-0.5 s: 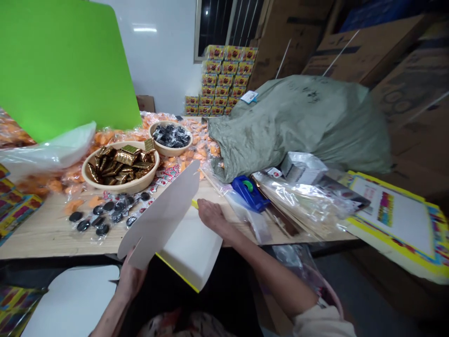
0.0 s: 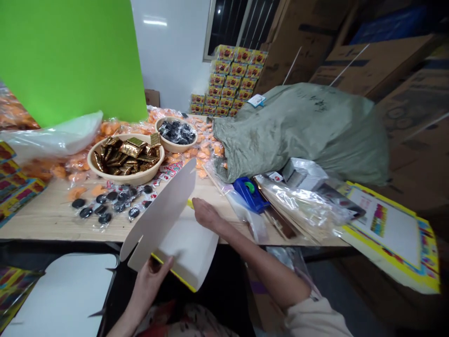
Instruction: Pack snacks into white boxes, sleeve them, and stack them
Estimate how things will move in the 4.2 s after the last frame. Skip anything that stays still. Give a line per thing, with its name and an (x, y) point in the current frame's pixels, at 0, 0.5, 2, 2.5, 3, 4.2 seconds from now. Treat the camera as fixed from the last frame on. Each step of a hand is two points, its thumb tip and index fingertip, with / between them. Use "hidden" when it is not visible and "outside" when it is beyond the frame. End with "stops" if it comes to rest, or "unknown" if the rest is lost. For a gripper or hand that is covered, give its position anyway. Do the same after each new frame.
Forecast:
white folding box with yellow printed outside: (175, 234) (184, 245) (176, 240) (180, 224) (183, 208) (189, 193)
clear packet of wooden skewers: hidden hidden hidden hidden (259, 148) (181, 213)
left hand: (170, 258)/(167, 250) (173, 258)/(170, 251) (158, 243)/(158, 242) unknown
right hand: (200, 209)/(192, 207) (204, 218)/(201, 213) (215, 237)/(204, 209) (204, 204)/(204, 202) (249, 164)/(254, 161) (199, 218)/(195, 226)

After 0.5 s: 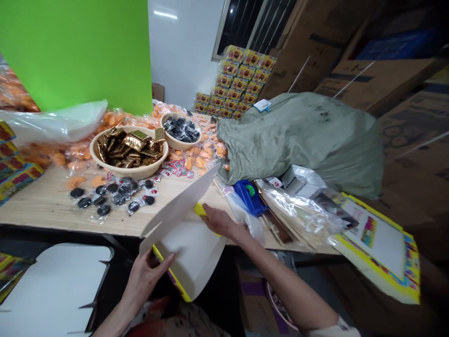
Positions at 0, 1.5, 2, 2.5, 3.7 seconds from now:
white folding box with yellow printed outside: (186, 242) (179, 236) (184, 221) (189, 205) (195, 191)
clear packet of wooden skewers: hidden hidden hidden (267, 152) (182, 209)
left hand: (173, 254)/(169, 246) (159, 238)/(158, 236) unknown
right hand: (204, 217)/(201, 211) (214, 236)/(204, 208) (205, 203)/(205, 201) (255, 167)/(259, 165) (200, 216)/(194, 224)

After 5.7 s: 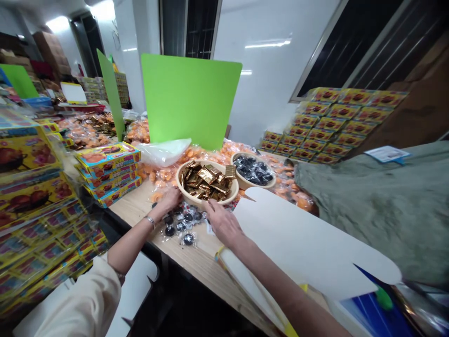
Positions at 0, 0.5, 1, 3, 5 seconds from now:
left hand: (184, 198)/(183, 195) (179, 190)/(175, 193) (174, 182)/(172, 181) (201, 179)/(198, 178) (163, 173)/(161, 175)
right hand: (214, 213)/(202, 203) (207, 204)/(205, 206) (210, 214)/(207, 217) (269, 310)/(258, 317) unknown

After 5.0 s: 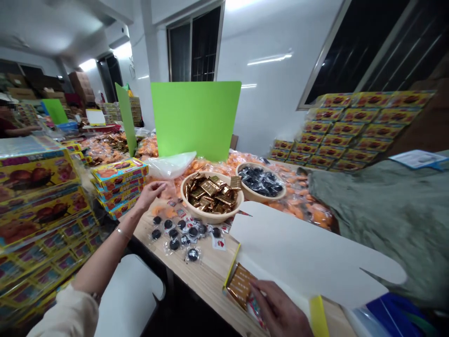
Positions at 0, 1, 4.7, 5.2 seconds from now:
left hand: (167, 185)/(166, 188) (185, 213)/(182, 209) unknown

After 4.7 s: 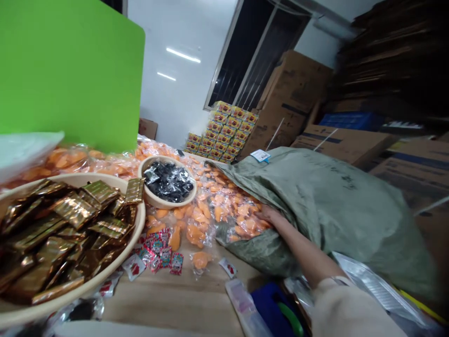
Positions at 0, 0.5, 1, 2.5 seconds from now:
right hand: (252, 203)/(254, 206) (213, 217)/(212, 208) (223, 210)/(223, 200) outside

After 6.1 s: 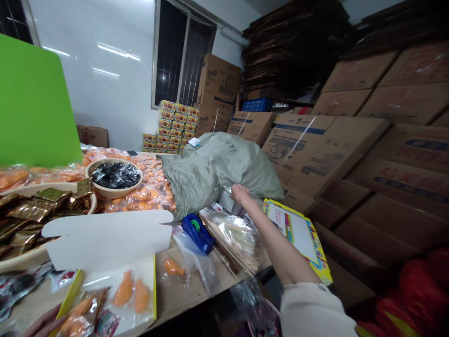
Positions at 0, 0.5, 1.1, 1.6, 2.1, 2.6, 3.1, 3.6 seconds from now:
white folding box with yellow printed outside: (112, 270) (112, 270) (112, 270) (112, 270) (112, 284) (104, 312) outside (111, 301)
small foil tray: (230, 195) (221, 212) (134, 293) (125, 297) (125, 297) (125, 297) hidden hidden
right hand: (228, 194)/(232, 193) (234, 217)/(233, 215) (166, 286)/(162, 282) (165, 255)/(177, 231) (153, 260)/(149, 255) (149, 303)/(146, 281) outside/(139, 323) (165, 259)/(158, 264)

